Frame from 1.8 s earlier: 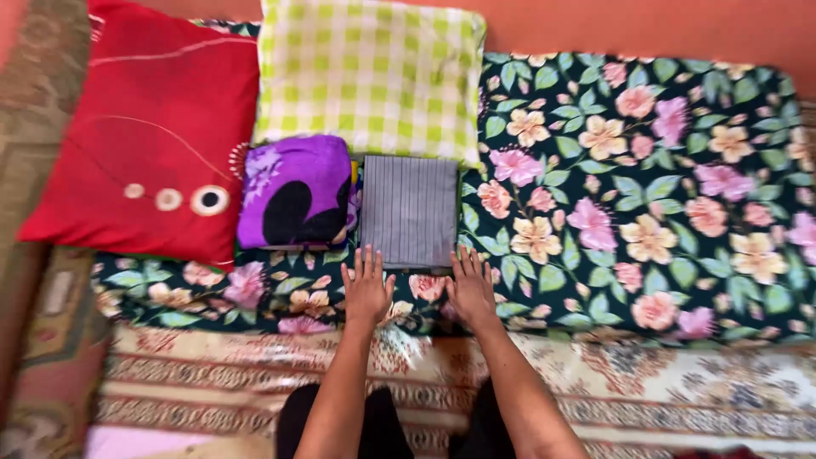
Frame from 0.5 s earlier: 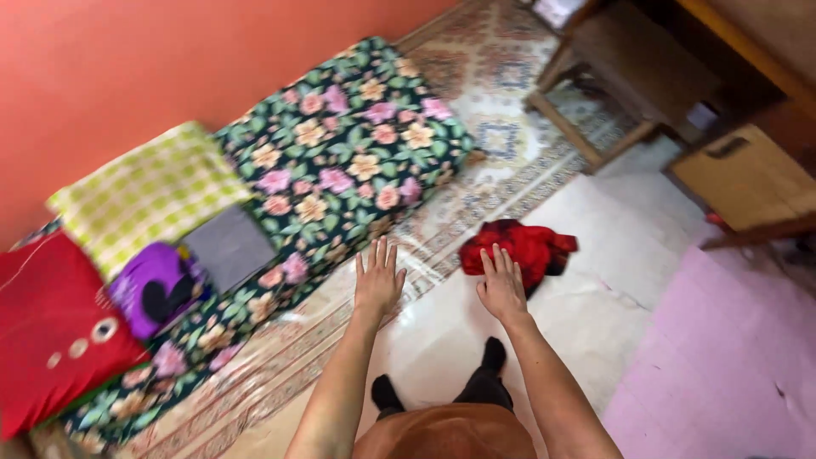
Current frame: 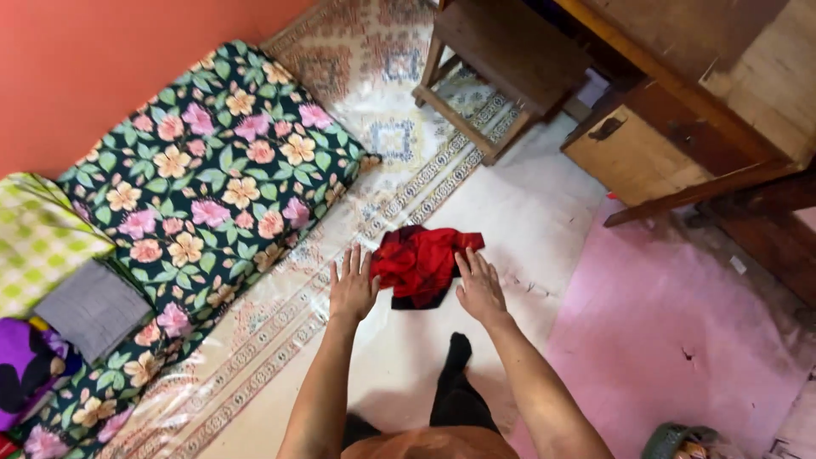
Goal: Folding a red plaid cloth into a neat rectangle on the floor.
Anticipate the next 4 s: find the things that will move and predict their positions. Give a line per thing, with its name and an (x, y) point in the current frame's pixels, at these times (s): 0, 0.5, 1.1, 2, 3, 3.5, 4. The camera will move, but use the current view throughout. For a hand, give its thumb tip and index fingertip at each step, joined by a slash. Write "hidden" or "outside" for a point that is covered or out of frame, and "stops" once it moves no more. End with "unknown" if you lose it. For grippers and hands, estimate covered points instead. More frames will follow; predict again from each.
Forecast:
red plaid cloth: (421, 264) (421, 264) (418, 266) (381, 284) (219, 429) outside outside
left hand: (379, 278)/(369, 254) (396, 259)/(389, 241) (389, 271)/(395, 268) (323, 283)/(316, 265) (146, 430)/(139, 421) outside outside
right hand: (458, 287)/(456, 255) (453, 259)/(448, 236) (421, 270)/(422, 268) (402, 228)/(399, 227) (218, 440)/(202, 410) outside outside

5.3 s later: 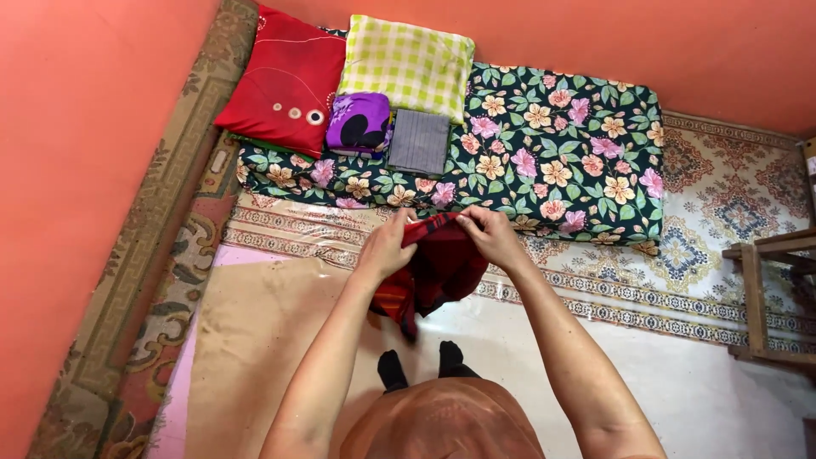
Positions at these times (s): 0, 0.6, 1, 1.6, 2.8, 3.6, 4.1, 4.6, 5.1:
red plaid cloth: (433, 268) (463, 251) (474, 254) (470, 255) (478, 255) (453, 259) (430, 239) (418, 241) (430, 259)
left hand: (414, 248)/(414, 221) (380, 229)/(385, 225) (453, 223)/(462, 220) (411, 268)/(403, 260) (474, 248)/(469, 210) (385, 222)/(386, 220) (386, 216)/(390, 204) (399, 231)/(403, 217) (416, 224)/(416, 218)
right hand: (458, 220)/(455, 226) (527, 210)/(526, 213) (507, 235)/(508, 201) (539, 200)/(534, 201) (506, 237)/(507, 207) (533, 249)/(534, 247) (502, 238)/(479, 219) (459, 237)/(462, 237) (450, 227)/(450, 224)

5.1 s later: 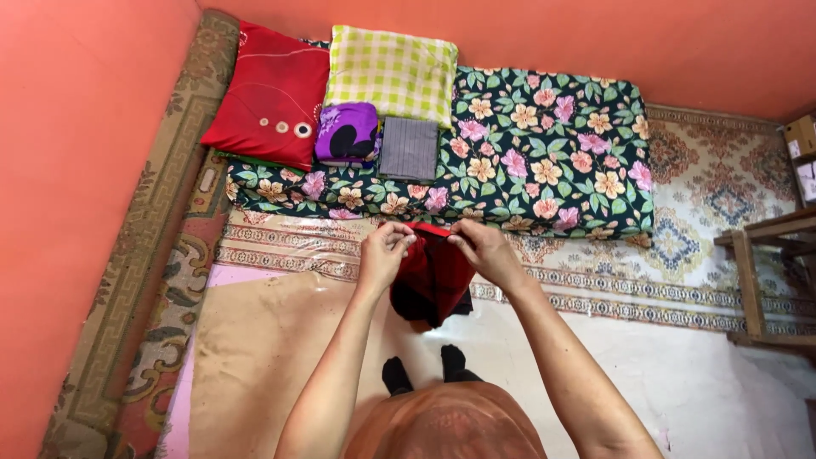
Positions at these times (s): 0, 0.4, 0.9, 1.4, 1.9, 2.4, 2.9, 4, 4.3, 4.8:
red plaid cloth: (431, 272) (438, 267) (441, 263) (423, 249) (428, 269) (417, 251) (412, 261) (409, 250) (391, 232) (385, 242)
left hand: (414, 237)/(414, 231) (422, 226)/(427, 219) (413, 220)/(415, 211) (390, 203)/(402, 205) (404, 232)/(416, 210) (334, 200)/(339, 184) (313, 204)/(319, 192) (263, 232)/(265, 223) (225, 201)/(237, 199) (242, 222)/(257, 211)
right hand: (450, 239)/(449, 235) (448, 223)/(447, 222) (449, 251)/(449, 240) (425, 300)/(427, 301) (441, 241)/(434, 222) (496, 224)/(488, 219) (523, 262)/(519, 251) (550, 186)/(539, 191) (549, 148)/(534, 160) (541, 172)/(524, 185)

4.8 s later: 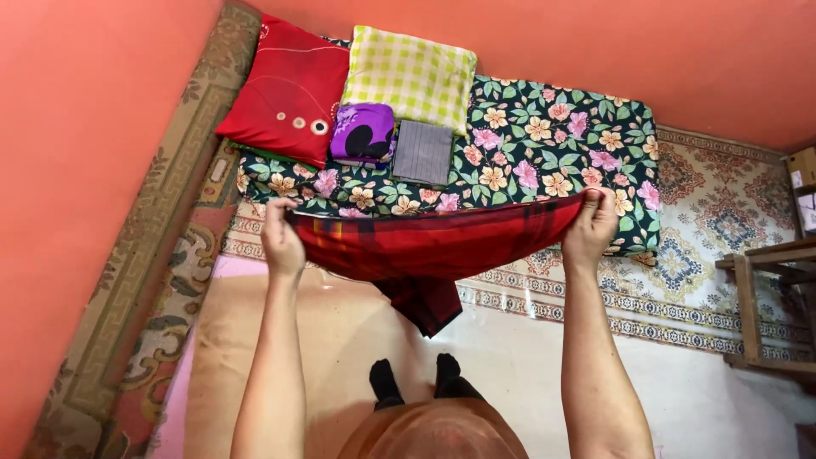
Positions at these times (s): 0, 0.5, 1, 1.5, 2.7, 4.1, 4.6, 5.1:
red plaid cloth: (427, 249) (437, 280) (446, 278) (440, 275) (439, 275) (460, 259) (441, 283) (445, 282)
left hand: (280, 218)/(297, 208) (459, 249)/(460, 237) (451, 244)/(449, 238) (444, 231)/(448, 230) (440, 220)/(435, 216) (361, 279)/(363, 271) (411, 254)/(428, 241) (420, 246)/(425, 230)
right hand: (592, 190)/(572, 202) (473, 225)/(469, 228) (472, 240)/(469, 243) (458, 263)/(455, 258) (460, 226)/(456, 230) (586, 196)/(577, 193) (493, 264)/(494, 226) (480, 250)/(465, 237)

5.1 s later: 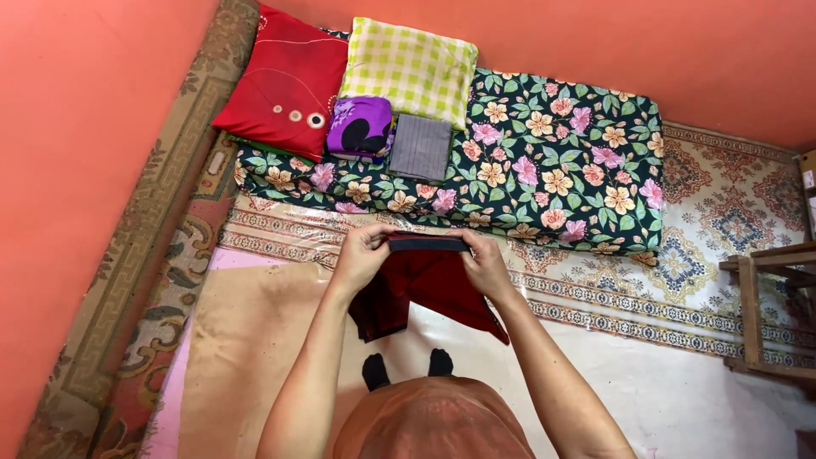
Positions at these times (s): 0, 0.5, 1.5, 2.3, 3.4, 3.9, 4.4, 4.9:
red plaid cloth: (421, 280) (416, 279) (409, 279) (415, 281) (423, 273) (463, 267) (478, 255) (466, 254)
left hand: (397, 244)/(402, 228) (417, 247)/(420, 219) (418, 242)/(417, 233) (424, 239)/(429, 234) (432, 251)/(432, 246) (384, 286)/(386, 282) (357, 272)/(361, 267) (372, 294)/(372, 284)
right hand: (458, 248)/(443, 235) (450, 228)/(441, 229) (447, 240)/(442, 244) (430, 237)/(431, 219) (456, 221)/(449, 219) (582, 184)/(571, 188) (606, 157)/(594, 159) (541, 168)/(533, 172)

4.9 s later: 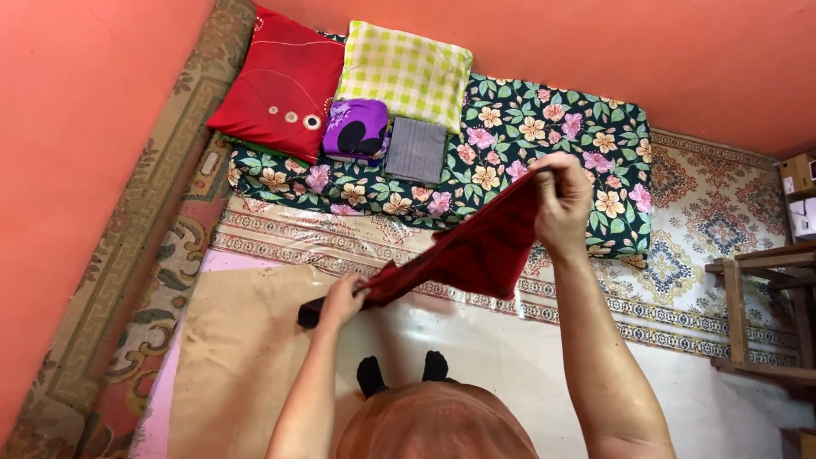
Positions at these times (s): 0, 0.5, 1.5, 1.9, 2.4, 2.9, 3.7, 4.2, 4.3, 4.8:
red plaid cloth: (465, 252) (456, 256) (520, 249) (453, 262) (434, 275) (419, 277) (418, 236) (393, 224) (388, 226) (404, 230)
left hand: (370, 294)/(370, 284) (436, 232)/(446, 230) (361, 285)/(363, 284) (401, 251)/(404, 237) (452, 239)/(454, 238) (408, 234)/(408, 231) (290, 185)/(293, 183) (252, 169)/(257, 172) (261, 174)/(264, 178) (366, 199)/(364, 199)
right hand: (542, 165)/(534, 169) (474, 202)/(467, 204) (710, 129)/(698, 137) (477, 191)/(471, 188) (449, 223)/(449, 210) (458, 265)/(466, 259) (566, 195)/(568, 194) (563, 172)/(560, 177) (536, 184)/(529, 190) (463, 205)/(458, 208)

